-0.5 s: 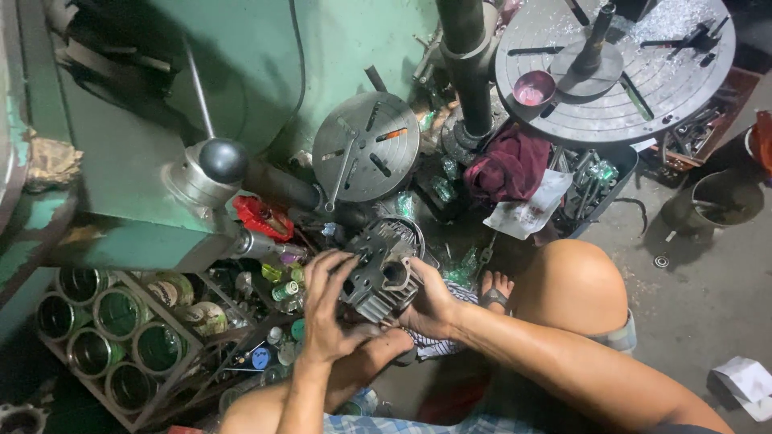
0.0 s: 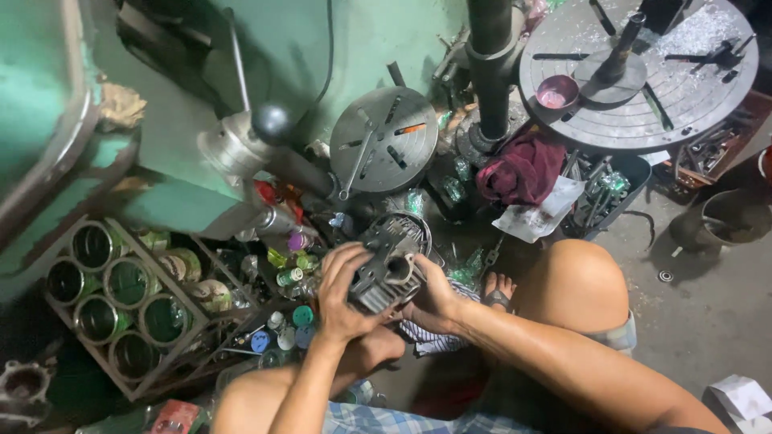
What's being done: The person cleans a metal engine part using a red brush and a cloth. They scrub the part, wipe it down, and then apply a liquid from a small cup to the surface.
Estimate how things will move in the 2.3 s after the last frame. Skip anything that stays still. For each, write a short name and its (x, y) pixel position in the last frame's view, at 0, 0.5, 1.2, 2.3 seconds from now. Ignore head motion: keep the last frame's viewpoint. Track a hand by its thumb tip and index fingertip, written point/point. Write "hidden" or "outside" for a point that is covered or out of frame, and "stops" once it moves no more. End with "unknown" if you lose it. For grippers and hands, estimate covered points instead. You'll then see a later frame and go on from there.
finned metal engine cylinder head: (385, 277) (360, 272) (326, 260) (327, 258)
left hand: (398, 299)/(370, 254) (330, 257)/(349, 256) (289, 240)/(315, 230) (282, 238)/(308, 227)
right hand: (409, 253)/(380, 263) (380, 272)/(381, 290) (338, 271)/(353, 233) (337, 270)/(346, 227)

